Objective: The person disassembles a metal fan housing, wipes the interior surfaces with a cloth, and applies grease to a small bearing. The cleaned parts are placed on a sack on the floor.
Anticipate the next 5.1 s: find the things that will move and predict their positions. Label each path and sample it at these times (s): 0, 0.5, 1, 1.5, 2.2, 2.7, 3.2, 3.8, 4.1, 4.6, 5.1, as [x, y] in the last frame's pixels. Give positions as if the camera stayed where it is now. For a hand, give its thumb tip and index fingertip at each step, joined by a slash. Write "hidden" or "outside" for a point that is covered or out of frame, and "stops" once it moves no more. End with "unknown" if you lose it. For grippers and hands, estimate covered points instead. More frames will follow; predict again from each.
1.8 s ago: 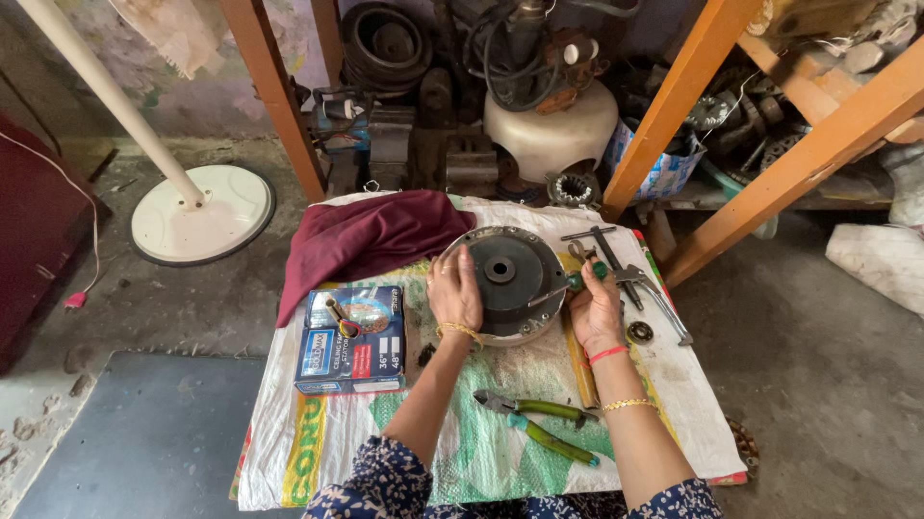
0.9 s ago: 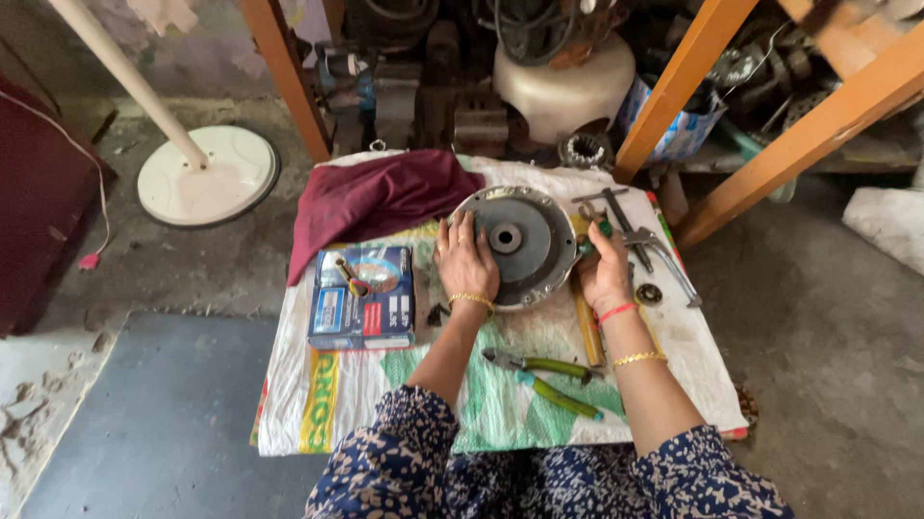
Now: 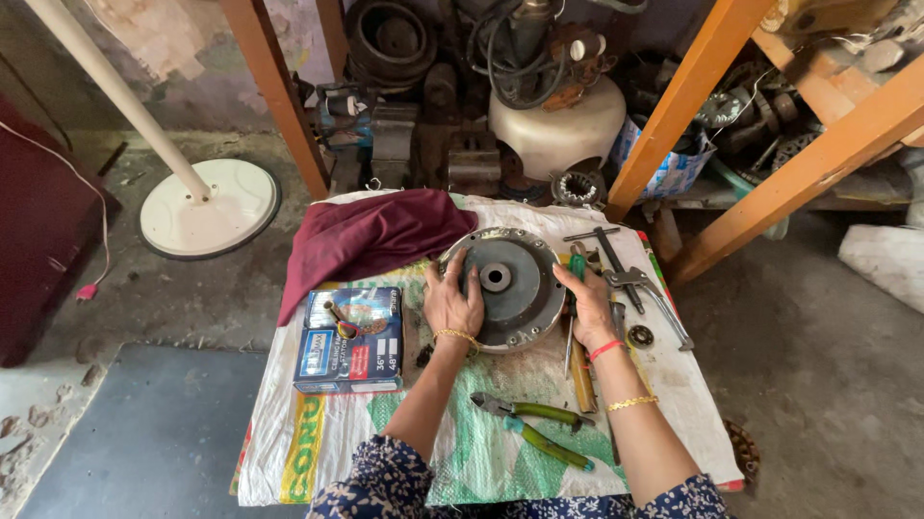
round fan housing cover with dark grey outer face: [501, 284] [502, 276] [485, 279] [487, 278] [482, 280] [479, 279] [473, 273] [450, 268] [434, 255] [425, 257] [417, 253]
round fan housing bowl with white rim: [510, 347] [530, 297] [513, 284] [514, 283] [513, 285] [541, 296] [541, 296] [541, 296] [541, 296] [539, 293] [536, 299]
dark metal rotor ring: hidden hidden hidden hidden hidden hidden [492, 259] [473, 271] [463, 270] [462, 268] [454, 262]
green-handled screwdriver: [575, 296] [578, 257] [534, 230] [533, 228] [552, 173] [558, 182] [593, 230] [647, 280] [636, 280] [618, 281] [598, 282]
left hand: [473, 272]/[461, 252] [466, 265]/[468, 252] [511, 320]/[497, 205] [520, 301]/[501, 200] [519, 307]/[510, 218] [510, 301]/[501, 214] [499, 262]/[490, 194] [451, 263]/[449, 193] [431, 244]/[438, 191] [403, 169]/[403, 187] [454, 286]/[429, 281]
right hand: [560, 271]/[557, 267] [537, 239]/[549, 250] [493, 234]/[515, 233] [536, 212]/[527, 229] [645, 133]/[573, 178] [647, 141]/[583, 195] [676, 177]/[624, 228] [645, 255]/[645, 266] [595, 263]/[618, 264] [580, 269]/[598, 265] [577, 273]/[596, 272]

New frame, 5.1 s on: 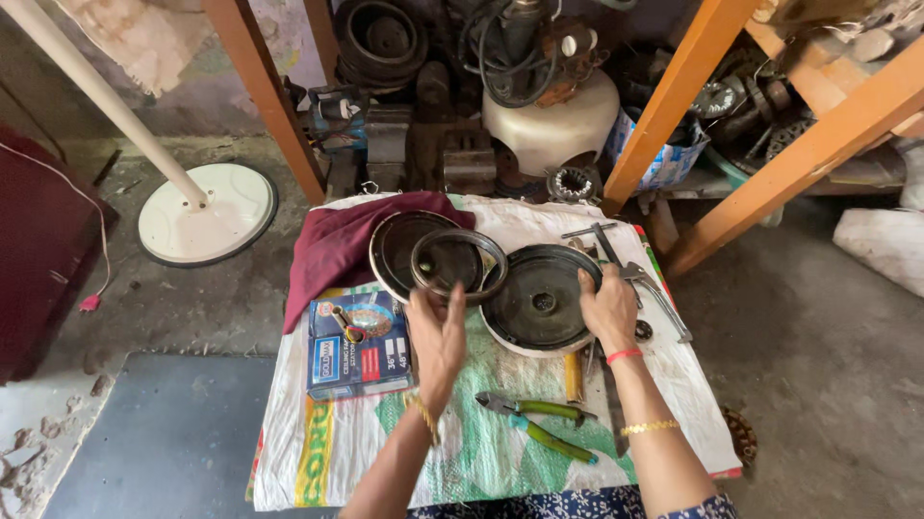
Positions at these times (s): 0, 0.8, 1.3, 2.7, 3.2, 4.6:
round fan housing cover with dark grey outer face: [422, 257] [423, 259] [420, 264] [499, 227] stops
round fan housing bowl with white rim: [541, 300] [547, 309] [560, 330] [513, 335] stops
dark metal rotor ring: [459, 265] [462, 267] [468, 269] [518, 248] stops
left hand: [459, 289]/[433, 283] [447, 279]/[446, 274] [450, 285]/[440, 287] [457, 295]/[453, 292] [445, 302]/[453, 289] [451, 305]/[466, 313]
right hand: [582, 272]/[601, 270] [584, 303]/[587, 305] [605, 328]/[615, 330] [560, 324]/[553, 306] [578, 283]/[580, 302] [561, 257]/[576, 284]

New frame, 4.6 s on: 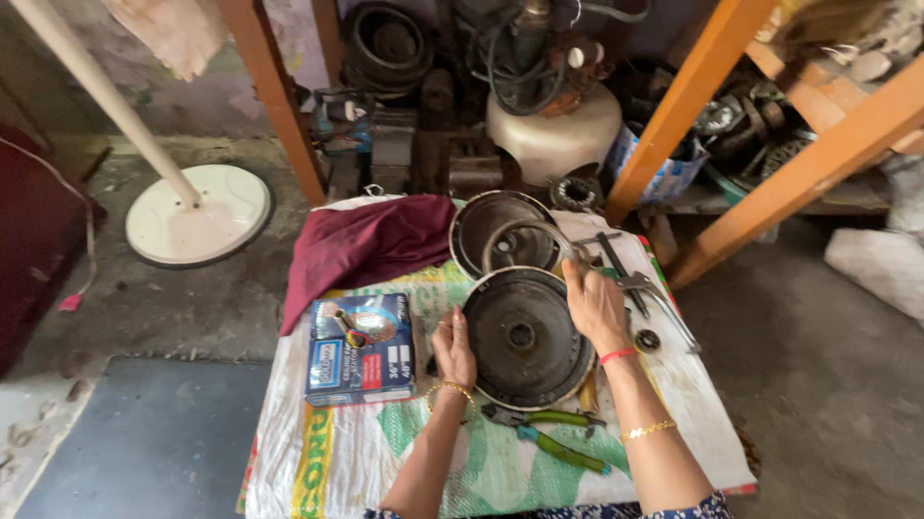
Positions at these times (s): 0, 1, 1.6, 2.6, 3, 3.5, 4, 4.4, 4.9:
maroon cloth: [365, 245] [356, 192] [599, 241] [561, 305] [661, 279] [577, 298] [568, 300] [596, 333] [569, 297]
left hand: [456, 312]/[471, 321] [464, 310]/[471, 307] [463, 309]/[474, 311] [467, 311]/[472, 320] [467, 311]/[473, 317] [460, 305]/[456, 301] [464, 309]/[454, 308] stops
right hand: [567, 264]/[581, 291] [430, 114]/[420, 129] [714, 118]/[707, 102] [571, 306]/[561, 277] [661, 271]/[678, 252] [569, 304]/[546, 271] [529, 306]/[509, 284] [548, 330]/[557, 306] [520, 316]/[499, 299]

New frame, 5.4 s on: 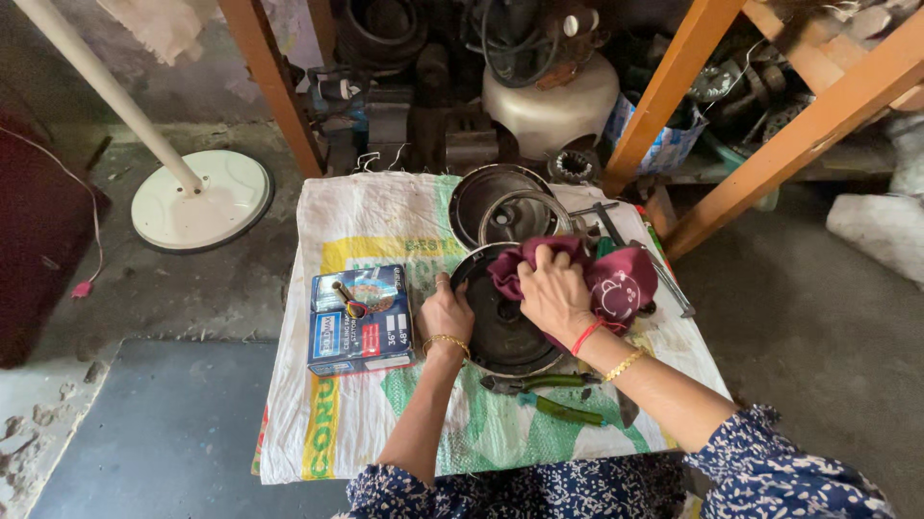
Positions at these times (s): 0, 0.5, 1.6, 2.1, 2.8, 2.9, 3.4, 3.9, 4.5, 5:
maroon cloth: [585, 283] [602, 287] [582, 290] [586, 299] [580, 290] [578, 287] [586, 301] [580, 291] [600, 323] [622, 321]
left hand: [461, 284]/[448, 282] [464, 285]/[451, 282] [464, 287]/[450, 286] [463, 288]/[449, 283] [463, 289]/[450, 284] [463, 287]/[450, 286] [465, 288]/[450, 287] [463, 287]/[450, 289] [462, 296]/[445, 297] [507, 282]/[483, 246]
right hand: [533, 289]/[534, 275] [565, 264]/[574, 237] [517, 277]/[500, 245] [522, 259]/[518, 252] [492, 258]/[492, 252] [493, 256]/[497, 252] [525, 260]/[527, 258] [492, 259]/[499, 255] [605, 266]/[615, 259] [560, 304]/[578, 264]

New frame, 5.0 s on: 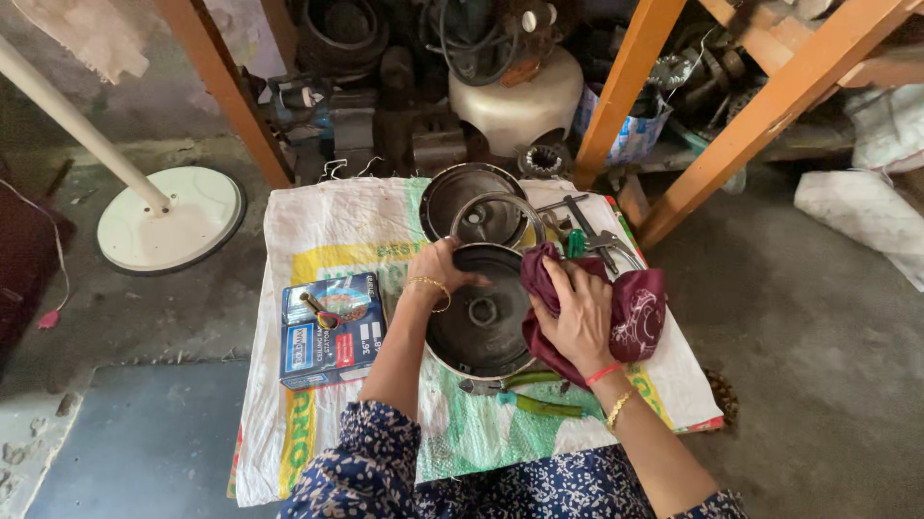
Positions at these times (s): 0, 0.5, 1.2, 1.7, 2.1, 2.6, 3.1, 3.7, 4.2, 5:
round fan housing bowl with white rim: [484, 310] [478, 305] [489, 299] [492, 301] [494, 297] [494, 298] [495, 297] [497, 301] [503, 300] [494, 304]
maroon cloth: [595, 308] [610, 316] [593, 286] [568, 281] [550, 287] [570, 279] [553, 294] [574, 285] [607, 290] [613, 314]
left hand: [483, 278]/[457, 244] [456, 268]/[437, 258] [445, 295]/[433, 285] [456, 298]/[437, 284] [459, 299]/[432, 280] [454, 296]/[437, 284] [459, 299]/[440, 282] [463, 301]/[440, 292] [459, 299]/[436, 291] [478, 262]/[464, 261]
right hand: [534, 297]/[548, 256] [562, 294]/[582, 264] [553, 261]/[532, 242] [483, 257]/[479, 248] [445, 305]/[444, 299] [499, 250]/[503, 246] [461, 313]/[455, 311] [493, 257]/[496, 249] [591, 235]/[597, 232] [578, 261]/[598, 255]

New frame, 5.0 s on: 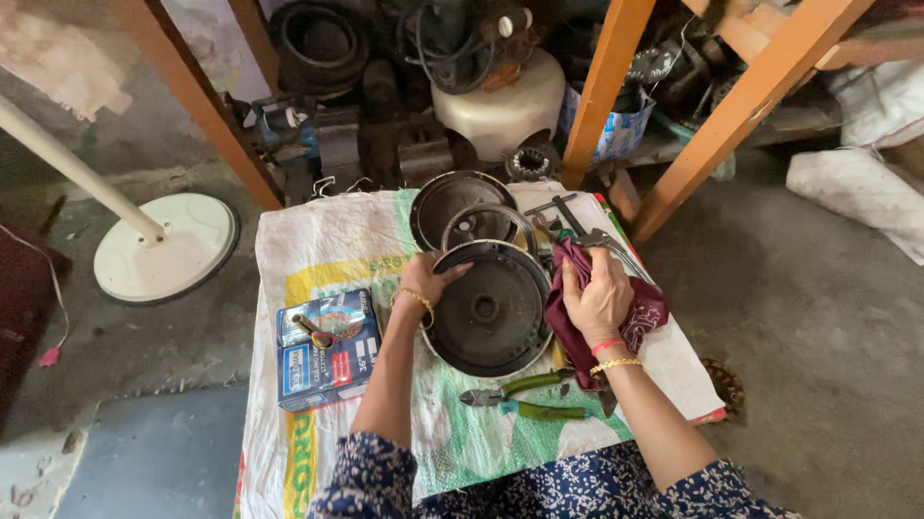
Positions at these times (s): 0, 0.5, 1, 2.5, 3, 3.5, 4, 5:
maroon cloth: [603, 310] [603, 307] [556, 276] [552, 273] [568, 291] [549, 277] [560, 284] [599, 283]
left hand: [468, 269]/[454, 268] [448, 298]/[432, 297] [446, 301]/[434, 295] [448, 301]/[436, 299] stops
right hand: [565, 260]/[585, 253] [564, 262]/[584, 250] [467, 270]/[447, 260] [458, 274]/[450, 254] [519, 256]/[519, 237] [458, 262]/[450, 253] [473, 259]/[474, 252] [611, 244]/[593, 228]

